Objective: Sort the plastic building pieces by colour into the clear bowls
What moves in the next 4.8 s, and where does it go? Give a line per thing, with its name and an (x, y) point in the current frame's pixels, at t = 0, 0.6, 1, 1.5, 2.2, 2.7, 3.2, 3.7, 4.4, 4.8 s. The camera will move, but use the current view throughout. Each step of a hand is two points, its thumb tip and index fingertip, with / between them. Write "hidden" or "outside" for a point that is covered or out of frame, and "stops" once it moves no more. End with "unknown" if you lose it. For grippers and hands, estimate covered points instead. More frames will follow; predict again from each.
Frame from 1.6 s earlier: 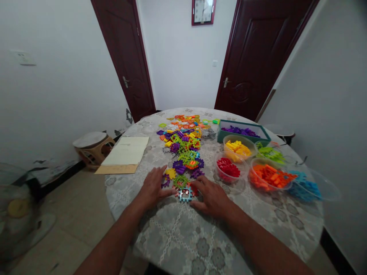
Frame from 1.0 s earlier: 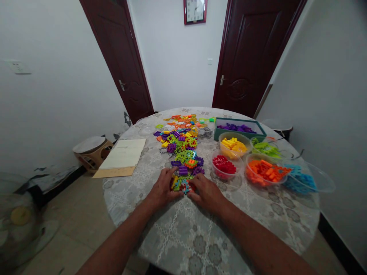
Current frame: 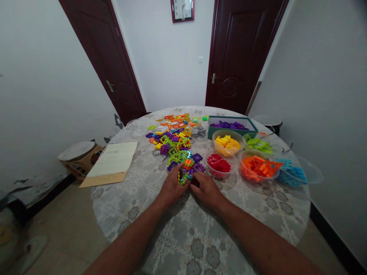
light blue square frame piece: hidden (186, 170) (180, 164) (185, 167) (178, 163) (177, 159) (177, 161) (176, 160) (189, 164) (207, 170)
lime green gear piece: (183, 178) (182, 174) (170, 161) (178, 163) hidden hidden hidden hidden (177, 162) (178, 158)
grey plastic piece: hidden hidden hidden (198, 166) (203, 167) (200, 163) (199, 137) hidden hidden hidden
left hand: (187, 181)/(184, 164) (186, 175)/(187, 163) (178, 166)/(176, 155) (187, 169)/(188, 159) (182, 160)/(183, 157) (177, 154)/(178, 154) (176, 156)/(180, 154) (176, 157)/(179, 154) (174, 157)/(180, 152) (175, 158)/(178, 149)
right hand: (192, 185)/(192, 186) (192, 181)/(187, 172) (192, 178)/(187, 172) (198, 174)/(197, 162) (206, 165)/(206, 162) (205, 161)/(208, 167) (203, 136)/(204, 140) (194, 142)/(192, 142) (196, 164)/(194, 164) (217, 170)/(215, 167)

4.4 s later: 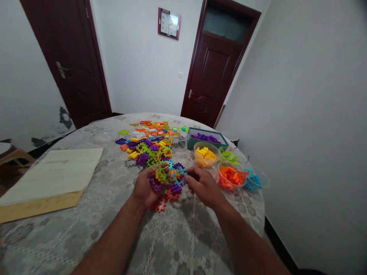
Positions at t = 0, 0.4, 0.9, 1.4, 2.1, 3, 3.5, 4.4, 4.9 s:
light blue square frame piece: (179, 177) (198, 183) (263, 168) hidden hidden hidden hidden hidden hidden
yellow gear piece: hidden (159, 175) (161, 175) (160, 174) (166, 180) (164, 180) (166, 181) (206, 147) hidden
purple gear piece: (156, 183) (154, 182) (156, 182) (155, 182) (160, 188) (160, 186) (162, 187) (163, 186) (163, 183)
lime green gear piece: (162, 176) (163, 171) (167, 183) (168, 183) (172, 190) (225, 153) hidden hidden hidden
left hand: (159, 170)/(165, 164) (159, 171)/(162, 160) (161, 170)/(166, 163) (159, 171)/(164, 160) (164, 177)/(172, 165) (164, 169)/(171, 165) (164, 166)/(174, 169) stops
right hand: (185, 177)/(182, 177) (205, 182)/(202, 179) (269, 170)/(269, 168) (243, 176)/(239, 172) (179, 197)/(174, 192) (229, 153)/(227, 150) (169, 196)/(166, 187) (210, 151)/(209, 147) (165, 195)/(161, 189)

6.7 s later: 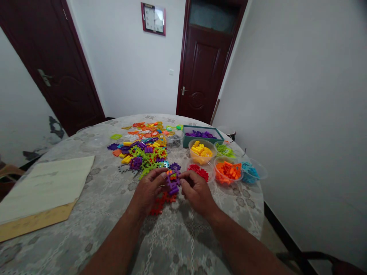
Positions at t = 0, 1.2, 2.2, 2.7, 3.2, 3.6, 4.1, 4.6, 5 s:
purple ridged block: (173, 189) hidden (167, 200) (162, 210) (164, 203) (162, 201) (160, 199) (158, 197) (158, 196)
orange ridged block: hidden hidden hidden (164, 188) (165, 190) (165, 189) (164, 180) (160, 172) (164, 169)
bunch of purple gears: hidden hidden hidden hidden hidden hidden (156, 184) (153, 178) (158, 175)
left hand: (168, 173)/(167, 171) (161, 201)/(157, 175) (159, 201)/(163, 182) (158, 204)/(164, 184) (167, 206)/(164, 182) (167, 198)/(166, 180) (160, 189)/(162, 179) (163, 179)/(162, 173) (168, 179)/(168, 173)
right hand: (182, 182)/(178, 181) (168, 175)/(169, 166) (171, 179)/(167, 176) (170, 179)/(165, 176) (170, 181)/(165, 178) (169, 179)/(165, 176) (175, 174)/(170, 172) (172, 174)/(170, 168) (172, 173)/(171, 165)

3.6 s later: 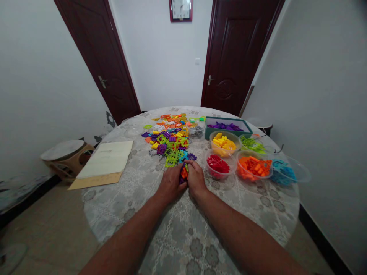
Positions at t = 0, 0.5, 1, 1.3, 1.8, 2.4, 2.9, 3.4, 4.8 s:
purple ridged block: (181, 182) (179, 180) (177, 177) (177, 176) (181, 190) stops
orange ridged block: (184, 173) (184, 165) (181, 157) (184, 156) (164, 158) (142, 159) stops
red-orange square lattice piece: hidden hidden hidden hidden hidden (187, 164) (185, 166) (179, 162) (182, 163)
lime green lattice piece: hidden (190, 166) (190, 160) (190, 161) (189, 164) (189, 168) (188, 168) (187, 168) (251, 133)
bunch of purple gears: hidden (177, 168) (174, 162) (178, 159) (178, 161) (174, 157) (174, 158) (172, 159) (176, 159)
left hand: (185, 181)/(186, 165) (180, 172)/(182, 164) (182, 163)/(182, 159) (186, 164)/(187, 159) (186, 165)/(185, 165) (180, 155)/(181, 157) (182, 158)/(183, 160) (183, 164)/(182, 159) (185, 166)/(184, 159)
right hand: (188, 165)/(184, 162) (193, 160)/(189, 159) (190, 161)/(189, 155) (190, 159)/(190, 152) (190, 158)/(188, 155) (192, 158)/(190, 155) (189, 157)/(188, 159) (189, 160)/(188, 159) (252, 135)/(249, 130)

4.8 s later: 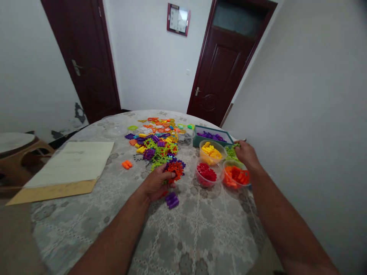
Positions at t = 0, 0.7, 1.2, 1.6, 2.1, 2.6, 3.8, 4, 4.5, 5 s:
red-orange square lattice piece: (175, 170) (177, 172) (183, 170) (192, 167) (234, 161) hidden hidden hidden hidden hidden
orange gear ring: (177, 173) (174, 179) (179, 177) (179, 174) (181, 176) (182, 177) (227, 170) hidden hidden hidden
bunch of purple gears: (169, 166) (172, 165) (174, 165) (171, 164) (174, 165) (175, 166) (179, 172) (180, 176) (188, 177) (184, 177)
lime green toothed piece: hidden hidden (169, 180) (168, 180) (169, 179) (171, 181) (172, 185) (172, 188) (173, 185) (169, 181)
left hand: (178, 174)/(176, 166) (181, 177)/(181, 168) (178, 171)/(177, 167) (177, 168)/(176, 165) (179, 171)/(177, 167) (181, 172)/(180, 168) (183, 177)/(182, 173) (186, 180)/(185, 176) (184, 174)/(184, 176) (186, 175)/(185, 180)
right hand: (237, 147)/(234, 142) (179, 176)/(180, 170) (185, 174)/(187, 175) (194, 169)/(193, 170) (241, 164)/(236, 159) (219, 169)/(215, 165) (231, 167)/(225, 165) (200, 175)/(197, 171) (193, 177)/(192, 173) (188, 178)/(186, 178)

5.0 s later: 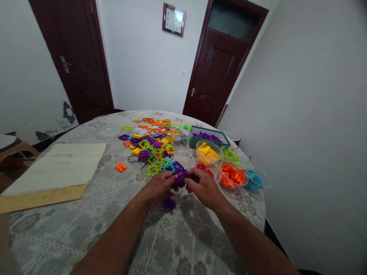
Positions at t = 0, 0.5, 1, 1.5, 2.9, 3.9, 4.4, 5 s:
purple ridged block: (169, 204) (169, 204) (169, 204) (169, 204) (164, 205) (174, 192) (176, 192) (191, 189)
orange ridged block: (120, 167) (120, 167) (120, 167) (120, 167) hidden (156, 191) (156, 182) (163, 167)
orange gear piece: hidden hidden hidden hidden (156, 197) (163, 193) (165, 188) (173, 167)
bunch of purple gears: (181, 179) (208, 134) hidden hidden hidden hidden hidden hidden
lime green toothed piece: (166, 183) (162, 180) (162, 180) (180, 173) hidden hidden hidden hidden
left hand: (183, 177)/(182, 182) (165, 163)/(171, 167) (162, 160)/(170, 167) (162, 160)/(173, 166) (131, 166)/(126, 158) (162, 197)/(160, 190) (167, 185)/(162, 183) (175, 167)/(170, 162)
right hand: (185, 181)/(183, 180) (212, 132)/(211, 128) (169, 183)/(158, 174) (186, 175)/(182, 173) (166, 210)/(158, 201) (176, 197)/(170, 190) (176, 194)/(172, 187) (194, 189)/(186, 186)

